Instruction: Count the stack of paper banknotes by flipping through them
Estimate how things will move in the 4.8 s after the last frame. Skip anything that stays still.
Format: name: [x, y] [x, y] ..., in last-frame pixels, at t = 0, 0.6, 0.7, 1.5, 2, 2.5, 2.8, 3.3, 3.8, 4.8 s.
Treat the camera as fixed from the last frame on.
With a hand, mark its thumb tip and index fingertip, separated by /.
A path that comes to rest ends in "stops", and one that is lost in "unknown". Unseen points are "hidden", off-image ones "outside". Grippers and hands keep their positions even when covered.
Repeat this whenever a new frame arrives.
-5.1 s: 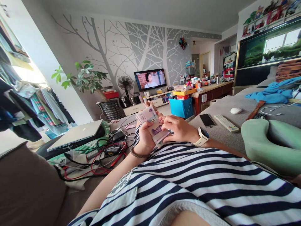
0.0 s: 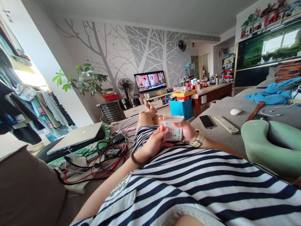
stack of purple banknotes: [173, 128] [167, 123] [162, 121] [159, 121] [160, 123] [161, 124] [161, 124] [160, 124] [160, 125] [162, 128]
right hand: [176, 119]/[173, 120] [174, 113]/[168, 120] [173, 114]/[172, 118] [159, 131]/[158, 115] [165, 122]/[170, 123] [166, 121]/[173, 124] [167, 120]/[171, 124] [167, 122]/[167, 124] [169, 120]/[169, 128] [166, 121]/[172, 124]

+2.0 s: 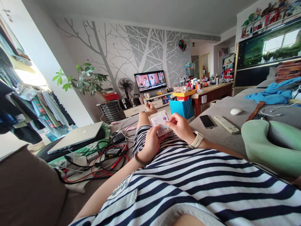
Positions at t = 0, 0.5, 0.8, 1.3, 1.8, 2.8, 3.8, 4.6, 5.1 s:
stack of purple banknotes: [160, 122] [162, 124] [161, 124] [160, 124] [160, 124] [163, 128] stops
right hand: [165, 122]/[171, 122] [166, 120]/[173, 124] [167, 120]/[171, 124] [167, 122]/[167, 124] [170, 120]/[170, 128] [167, 121]/[172, 124] [168, 120]/[168, 123] [167, 123]/[167, 128] [167, 124]/[169, 131]

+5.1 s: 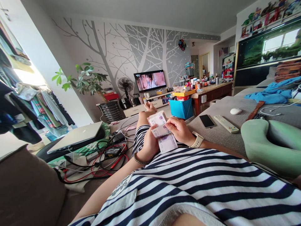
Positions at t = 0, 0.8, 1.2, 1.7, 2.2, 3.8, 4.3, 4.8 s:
right hand: [167, 124]/[169, 130] [165, 122]/[171, 122] [161, 129]/[162, 111] [167, 124]/[166, 104] [162, 129]/[156, 114] [169, 120]/[170, 123] [166, 120]/[165, 114] [163, 124]/[162, 116]

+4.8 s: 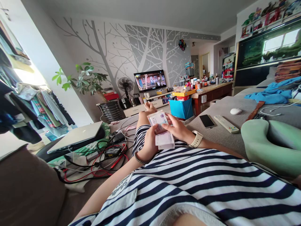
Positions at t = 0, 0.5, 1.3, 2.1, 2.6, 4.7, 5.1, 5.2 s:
left hand: [158, 129]/[159, 128] [162, 126]/[163, 122] stops
right hand: [163, 124]/[163, 116] [165, 122]/[172, 125] [166, 121]/[170, 124] [166, 122]/[166, 126] stops

